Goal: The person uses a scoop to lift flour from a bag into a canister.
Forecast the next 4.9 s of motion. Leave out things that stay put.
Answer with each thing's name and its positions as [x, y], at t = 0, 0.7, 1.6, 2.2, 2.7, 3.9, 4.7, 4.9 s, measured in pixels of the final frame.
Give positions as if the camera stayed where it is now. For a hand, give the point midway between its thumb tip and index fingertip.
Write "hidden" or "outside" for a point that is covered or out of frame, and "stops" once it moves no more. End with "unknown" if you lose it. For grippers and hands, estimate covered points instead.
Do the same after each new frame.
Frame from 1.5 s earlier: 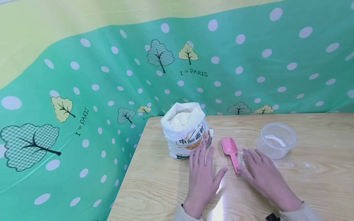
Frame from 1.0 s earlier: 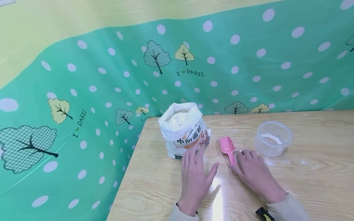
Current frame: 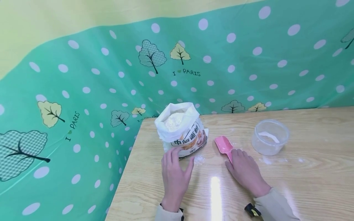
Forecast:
pink plastic scoop: [226, 148] [223, 149] [224, 146] [226, 144] [225, 139] [222, 128] [219, 122] [218, 118]
left hand: [186, 154] [174, 151] [169, 144] [171, 141] stops
right hand: [229, 162] [233, 157] [232, 153] [234, 149] [234, 144] [231, 134] [228, 127] [227, 123]

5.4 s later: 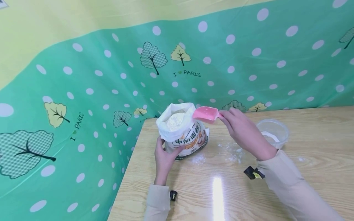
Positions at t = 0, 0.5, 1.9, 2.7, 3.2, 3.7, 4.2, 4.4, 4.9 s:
pink plastic scoop: [209, 114] [201, 114] [194, 119] [193, 120] [189, 121] [185, 122] [182, 123] [179, 123] [178, 123]
right hand: [217, 117] [209, 113] [204, 119] [202, 118] [199, 120] [192, 122] [186, 123] [184, 124] [182, 124]

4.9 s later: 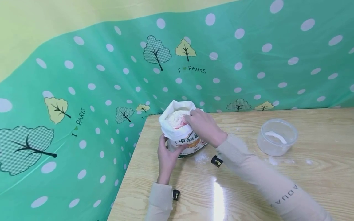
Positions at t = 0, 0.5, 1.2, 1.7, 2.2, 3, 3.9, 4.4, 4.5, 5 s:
pink plastic scoop: [181, 122] [181, 121] [183, 120] [184, 118] [186, 117] [191, 115] [197, 115] [201, 114] [202, 114] [209, 114]
right hand: [185, 122] [186, 120] [187, 120] [190, 120] [194, 118] [200, 115] [206, 114] [211, 114] [212, 114] [219, 114]

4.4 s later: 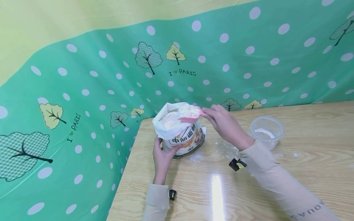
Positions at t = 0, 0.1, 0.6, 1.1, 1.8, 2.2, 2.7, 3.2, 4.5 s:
pink plastic scoop: [192, 114] [193, 114] [199, 113] [205, 114] [215, 111] [223, 110] [232, 109] [242, 110] [265, 114]
right hand: [201, 113] [202, 113] [209, 113] [215, 114] [227, 113] [236, 112] [246, 111] [256, 113] [282, 116]

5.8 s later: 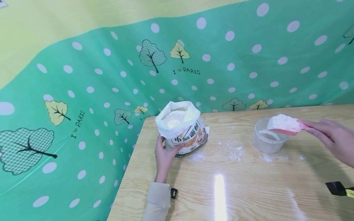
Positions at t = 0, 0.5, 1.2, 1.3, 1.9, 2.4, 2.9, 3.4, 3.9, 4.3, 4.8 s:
right hand: [307, 126] [308, 127] [307, 127] [307, 127] [303, 125] [301, 126] [301, 126] [297, 127] [294, 126] [296, 127] [305, 127]

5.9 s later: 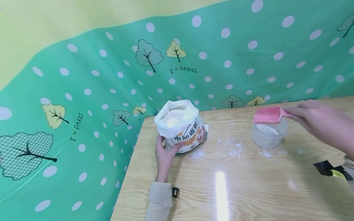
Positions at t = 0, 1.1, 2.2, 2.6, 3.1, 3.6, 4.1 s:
pink plastic scoop: [271, 115] [237, 111] [214, 108] [206, 107] [198, 108] [193, 109] [189, 110]
right hand: [286, 114] [248, 113] [223, 108] [214, 106] [206, 107] [200, 109] [195, 109]

